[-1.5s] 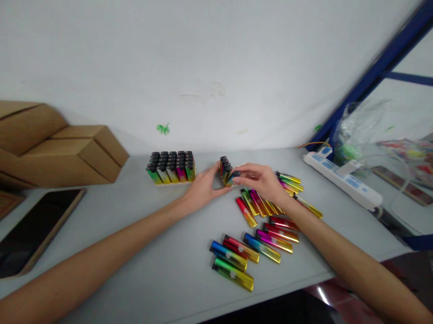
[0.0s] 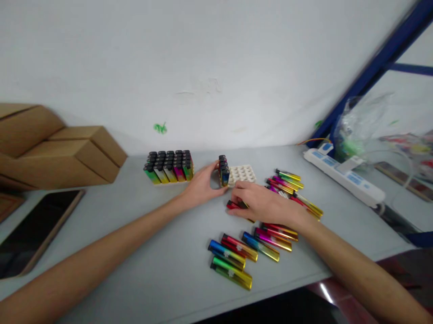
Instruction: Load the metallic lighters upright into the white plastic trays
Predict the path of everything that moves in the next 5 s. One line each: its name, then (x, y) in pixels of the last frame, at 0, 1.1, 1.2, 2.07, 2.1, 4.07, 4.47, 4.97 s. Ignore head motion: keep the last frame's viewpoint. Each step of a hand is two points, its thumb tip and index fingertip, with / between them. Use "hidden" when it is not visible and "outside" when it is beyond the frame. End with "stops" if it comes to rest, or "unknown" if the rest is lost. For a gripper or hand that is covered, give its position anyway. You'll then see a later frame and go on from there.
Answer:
red and gold lighter: (239, 211) (253, 177) (253, 177) (240, 166) (240, 166) (232, 163) stops
green and gold lighter: (247, 202) (247, 202) (247, 202) (247, 202) (247, 202) (239, 186) (254, 172) (253, 175)
right hand: (229, 211)/(235, 208) (245, 165)/(253, 182) (245, 166)/(253, 182) (240, 162)/(238, 158) (239, 162)/(238, 158) (234, 191)/(235, 187) (239, 170)/(247, 182) (239, 171)/(249, 183)

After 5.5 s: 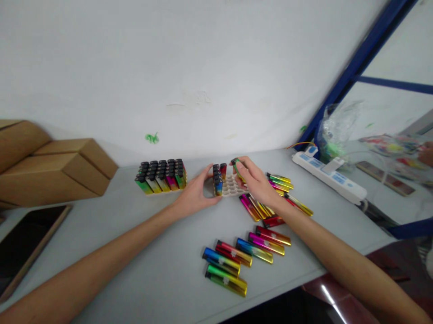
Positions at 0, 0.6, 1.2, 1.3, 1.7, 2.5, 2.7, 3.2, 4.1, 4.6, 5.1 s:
green and gold lighter: (238, 171) (227, 173) stops
magenta and gold lighter: (248, 208) (248, 208) (248, 208) (248, 208) (248, 208) (230, 199) (232, 191) (237, 184) (244, 182) (238, 167) (228, 175)
left hand: (221, 197)/(214, 164) (221, 196)/(215, 165) (221, 196)/(215, 166) (221, 196)/(216, 166) (221, 196)/(217, 169) (224, 199)/(221, 170) (224, 198)/(222, 172) (224, 197)/(221, 169) stops
right hand: (235, 165)/(231, 168) (228, 173)/(226, 166) (229, 175)/(225, 169) (229, 176)/(224, 169) (231, 181)/(233, 176) (225, 199)/(225, 197) (226, 192)/(225, 189) (222, 183)/(234, 190) (231, 180)/(239, 188) (235, 167)/(228, 160) (226, 178)/(227, 170)

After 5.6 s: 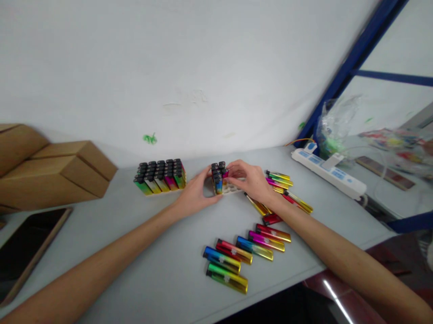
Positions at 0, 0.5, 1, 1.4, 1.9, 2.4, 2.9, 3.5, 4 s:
silver and gold lighter: (255, 204) (255, 204) (242, 200) (237, 181) (243, 178) (245, 175) (234, 169) (227, 178) (226, 181)
right hand: (225, 180)/(225, 170) (243, 201)/(250, 194) (236, 205)/(238, 200) (226, 187)/(227, 187) (225, 176)/(241, 186) (232, 173)/(245, 183) (232, 168)/(225, 166) (226, 180)/(227, 173) (225, 182)/(225, 176)

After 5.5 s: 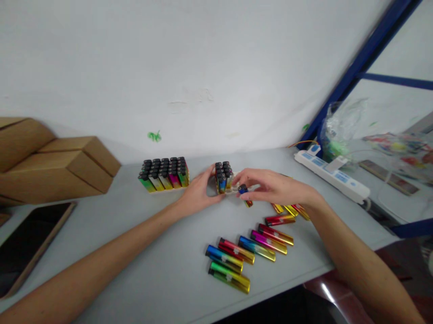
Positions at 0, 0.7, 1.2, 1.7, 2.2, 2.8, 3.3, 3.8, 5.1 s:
blue and gold lighter: (246, 195) (248, 177) (252, 174) (247, 167) (236, 179) (233, 183) stops
red and gold lighter: hidden hidden hidden hidden hidden hidden hidden (281, 174) (260, 159)
left hand: (225, 195)/(219, 165) (225, 195)/(219, 165) (224, 195)/(220, 165) (224, 195)/(220, 166) (224, 194)/(220, 165) (224, 195)/(220, 166) (223, 196)/(218, 164) (208, 170)/(209, 176) (225, 202)/(212, 214)
right hand: (244, 200)/(241, 193) (240, 162)/(249, 185) (245, 163)/(250, 180) (246, 157)/(234, 164) (234, 181)/(232, 171) (233, 186)/(233, 180) (232, 187)/(240, 174) (269, 175)/(284, 176) (249, 159)/(255, 170)

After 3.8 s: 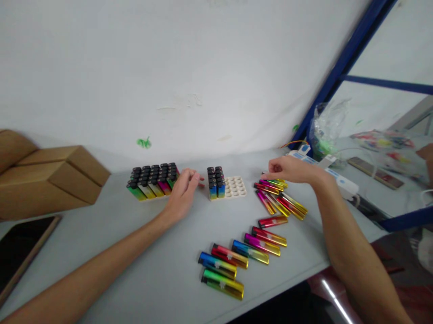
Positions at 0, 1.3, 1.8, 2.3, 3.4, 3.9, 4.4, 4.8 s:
red and gold lighter: (272, 176) (251, 160) (253, 169) (241, 163) (227, 175) (226, 177) stops
left hand: (199, 175)/(202, 181) (218, 206)/(205, 220) (217, 204)/(206, 218) (215, 200)/(200, 213) (215, 201)/(211, 176) (222, 201)/(213, 183) stops
right hand: (261, 177)/(276, 178) (239, 163)/(246, 173) (239, 169)/(249, 179) (235, 164)/(230, 163) (225, 177)/(219, 172) (225, 180)/(221, 175) (257, 174)/(256, 174) (266, 184)/(267, 180)

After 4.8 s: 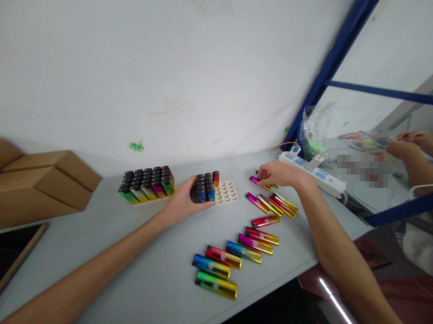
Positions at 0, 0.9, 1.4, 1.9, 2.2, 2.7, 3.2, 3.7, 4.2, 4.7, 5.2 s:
magenta and gold lighter: (260, 183) (230, 180) (230, 177) (236, 177) (235, 174) (224, 176) (219, 180) (217, 182) stops
right hand: (259, 185)/(260, 180) (227, 187)/(224, 182) (221, 182)/(223, 185) (224, 178)/(234, 184) (220, 174)/(232, 182) (220, 177)/(218, 170) (218, 181)/(220, 173) (216, 184)/(220, 178) (229, 176)/(234, 174) (261, 179)/(262, 173) (263, 183)/(264, 176)

